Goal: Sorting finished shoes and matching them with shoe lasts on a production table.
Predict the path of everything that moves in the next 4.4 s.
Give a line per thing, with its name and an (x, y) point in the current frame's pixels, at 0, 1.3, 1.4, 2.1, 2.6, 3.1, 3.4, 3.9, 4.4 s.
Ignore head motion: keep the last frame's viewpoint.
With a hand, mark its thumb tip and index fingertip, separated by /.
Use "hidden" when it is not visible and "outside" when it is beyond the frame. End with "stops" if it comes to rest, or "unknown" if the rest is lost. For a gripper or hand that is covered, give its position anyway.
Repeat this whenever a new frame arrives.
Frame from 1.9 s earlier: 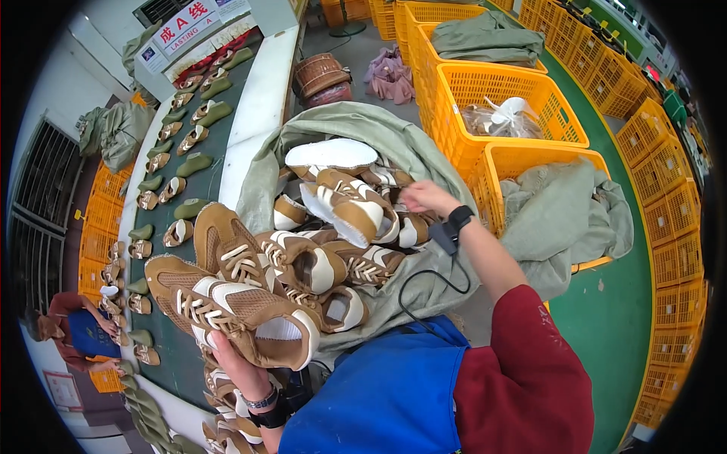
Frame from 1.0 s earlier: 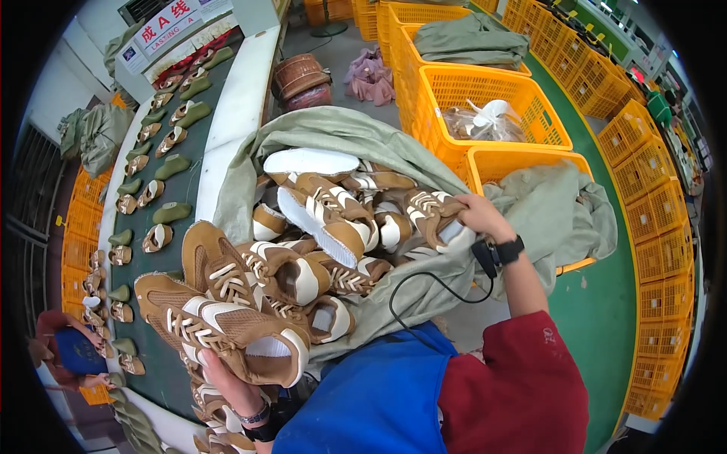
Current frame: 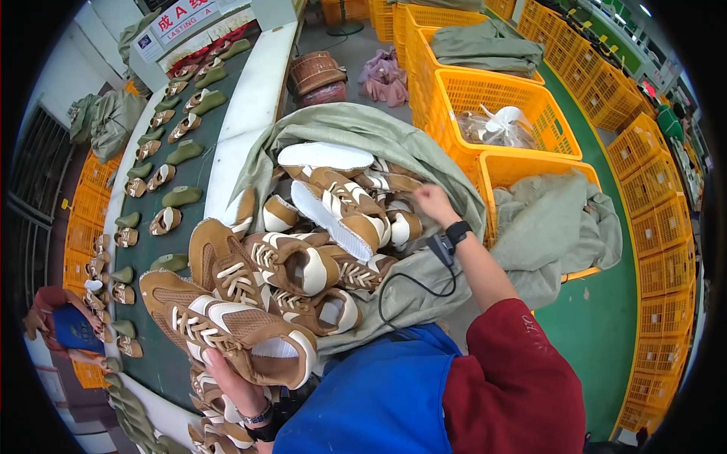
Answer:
pair of brown and white sneakers: (227, 309) (180, 345) (180, 346) (184, 374) (189, 453) (148, 443) (140, 423) stops
brown and white sneaker: (390, 182) (421, 191) (417, 187) (400, 164) (326, 241) (321, 207) (284, 257) (334, 193) (178, 410)
left hand: (204, 352)/(211, 327) (168, 390)/(167, 362) (168, 391)/(167, 364) (177, 417)/(175, 389) outside outside outside/(141, 445) outside/(178, 453) (207, 439)/(186, 417)
right hand: (414, 194)/(414, 196) (470, 170)/(476, 156) (464, 175)/(462, 165) (385, 215)/(369, 219) (353, 190)/(333, 174) (354, 182)/(354, 188) (308, 246)/(301, 244) (369, 190)/(368, 169) (221, 359)/(199, 325)

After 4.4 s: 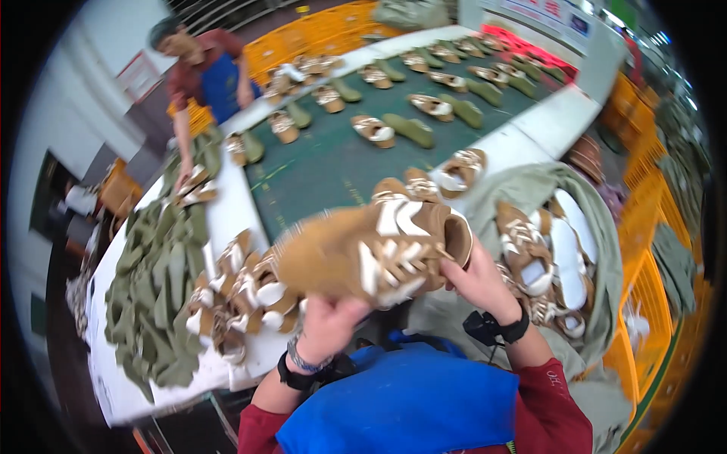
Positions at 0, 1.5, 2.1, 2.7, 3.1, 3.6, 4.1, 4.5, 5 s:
brown and white sneaker: (369, 252) (326, 142) (331, 167) (338, 152) stops
brown and white sneaker: (210, 304) (194, 303) (213, 313) (240, 310) stops
green shoe last: hidden hidden hidden (211, 327) (207, 328) (190, 268) (347, 132) (380, 162) (383, 153)
left hand: (359, 302)/(351, 262) (186, 297)/(185, 283) (213, 328)/(196, 311) (209, 348)/(198, 341) (212, 348)/(203, 348) (180, 309)/(167, 291) (168, 322)/(169, 329) (158, 310)/(162, 317) (199, 201)/(197, 212)
right hand: (450, 265)/(457, 225) (287, 125)/(298, 133) (328, 175)/(327, 170) (225, 272)/(224, 276) (237, 255)/(235, 257) (189, 238)/(195, 247) (346, 123)/(353, 125) (392, 170)/(393, 163) (386, 134)/(382, 128)

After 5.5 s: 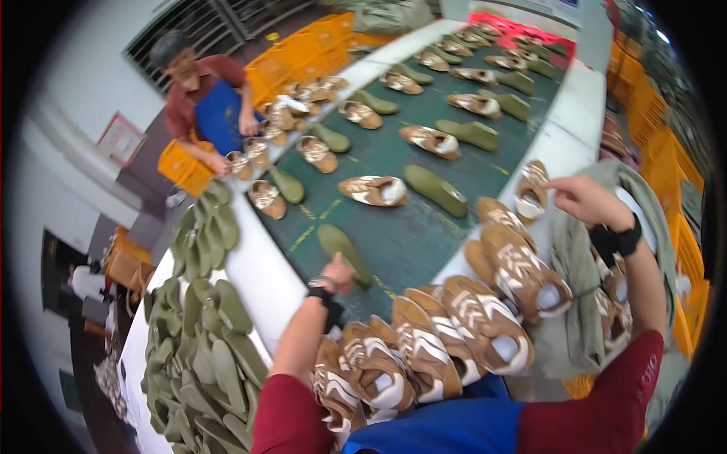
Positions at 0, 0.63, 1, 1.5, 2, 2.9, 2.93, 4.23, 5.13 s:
green shoe last: (344, 253) (360, 236) stops
brown and white sneaker: (525, 272) (525, 272) (506, 271) (543, 259) (515, 284) (537, 297) stops
brown and white sneaker: hidden hidden (639, 265) (639, 265) (639, 265) (647, 245) (648, 243) (641, 272) (641, 272)
brown and white sneaker: hidden (608, 262) (608, 262) (608, 262) (608, 262) (608, 262) (608, 262) (608, 262) (618, 224)
left hand: (345, 269)/(339, 256) (296, 450)/(291, 424) (370, 442)/(369, 415) (445, 416)/(449, 394) (519, 395)/(529, 373) (547, 381)/(560, 358) (549, 378)/(562, 355) (535, 372)/(540, 346) (526, 385)/(534, 363)
right hand: (556, 202)/(542, 190) (585, 236)/(565, 212) (533, 317)/(538, 288) (593, 292)/(566, 279) (525, 321)/(532, 291) (649, 286)/(653, 272) (656, 285)/(658, 269) (545, 262)/(533, 249) (616, 247)/(604, 243)

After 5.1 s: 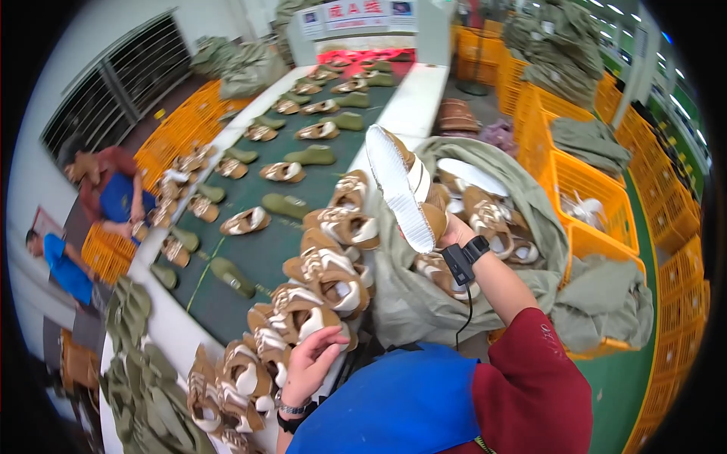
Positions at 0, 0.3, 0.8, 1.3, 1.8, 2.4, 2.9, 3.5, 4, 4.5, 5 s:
brown and white sneaker: (407, 188) (329, 231) (335, 232) (335, 232) (335, 232) (335, 232) (335, 232) hidden hidden hidden hidden
brown and white sneaker: (441, 272) (442, 273) (444, 274) (489, 236) (343, 219) (323, 260) stops
large gray-green woven sack: (471, 238) (471, 238) (471, 238) (471, 238) (471, 238) (471, 238) (465, 254) (451, 251) (466, 260) stops
brown and white sneaker: hidden hidden hidden hidden hidden hidden hidden hidden (458, 269) (458, 269) (456, 287)
left hand: (336, 350)/(338, 330) (327, 353)/(327, 333) (341, 345)/(343, 326) (363, 338)/(368, 320) (379, 344)/(383, 322) (410, 324)/(417, 299) (409, 343)/(395, 333) (407, 338)/(405, 333) (404, 342)/(406, 334) (394, 324)/(384, 298) (411, 337)/(410, 312)
right hand: (418, 209)/(402, 210) (355, 238)/(351, 222) (457, 288)/(456, 261) (495, 258)/(484, 249) (389, 224)/(377, 217) (468, 281)/(473, 273) (470, 324)/(475, 309) (511, 262)/(507, 250) (453, 367)/(448, 354) (457, 361)/(459, 347) (464, 308)/(470, 303)

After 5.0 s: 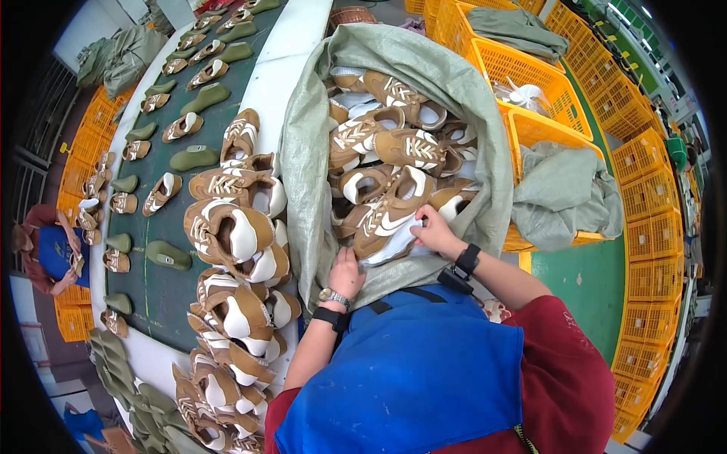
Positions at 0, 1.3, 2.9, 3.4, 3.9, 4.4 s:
large gray-green woven sack: (394, 170) (407, 152) stops
brown and white sneaker: (392, 212) (356, 223) (332, 197) (306, 181) (310, 180) (260, 170)
brown and white sneaker: (418, 150) (459, 156) hidden hidden hidden hidden
brown and white sneaker: hidden hidden (434, 120) (348, 163) (377, 127) (305, 183)
left hand: (363, 274)/(351, 247) (335, 255)/(335, 218) (329, 248)/(315, 211) (335, 223)/(297, 197) (333, 224)/(298, 195) (305, 223)/(288, 202)
right hand: (411, 228)/(416, 221) (470, 153)/(462, 140) (459, 141)/(444, 140) (391, 216)/(395, 182) (404, 190)/(411, 156) (372, 246)/(366, 227)

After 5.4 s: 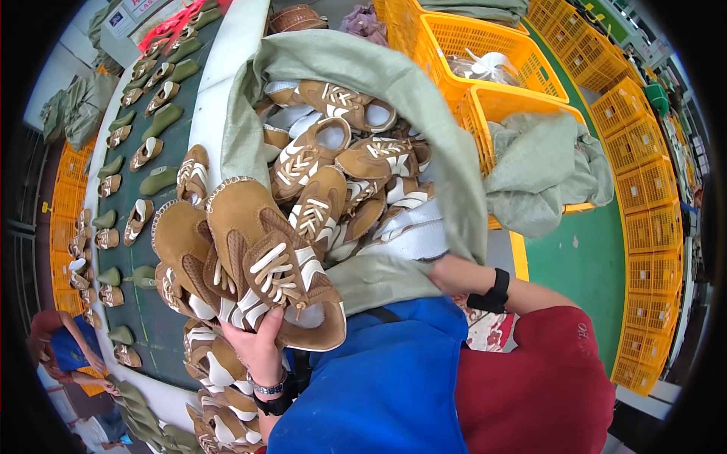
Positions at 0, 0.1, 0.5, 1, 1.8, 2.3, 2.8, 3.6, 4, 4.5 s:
brown and white sneaker: (195, 259) (196, 258) (187, 265) (180, 273) (178, 260) (184, 264) (185, 259) (247, 285) (216, 322) (108, 371)
brown and white sneaker: (273, 263) (276, 263) (271, 272) (262, 273) (265, 269) (269, 279) (274, 277) (200, 283) (174, 328) (131, 341)
brown and white sneaker: (381, 158) (381, 158) (381, 158) (376, 133) (349, 149) (349, 149) (349, 149) (349, 149) (349, 149) hidden
brown and white sneaker: hidden hidden hidden hidden hidden (426, 210) (423, 214) (320, 273) (410, 49) (80, 233)
left hand: (272, 310)/(236, 287) (276, 311)/(239, 287) (271, 321)/(233, 293) (262, 321)/(229, 294) (266, 321)/(234, 289) (267, 325)/(238, 295) (267, 327)/(236, 295) (191, 322)/(209, 293) (224, 166)/(239, 145) (157, 373)/(134, 365)
right hand: (436, 276)/(436, 274) (435, 277)/(438, 277) (432, 215)/(432, 204) (412, 94)/(407, 67) (377, 128)/(372, 127) (422, 247)/(422, 246) (438, 204)/(430, 193) (352, 245)/(354, 250) (481, 59)/(464, 53) (209, 273)/(143, 212)

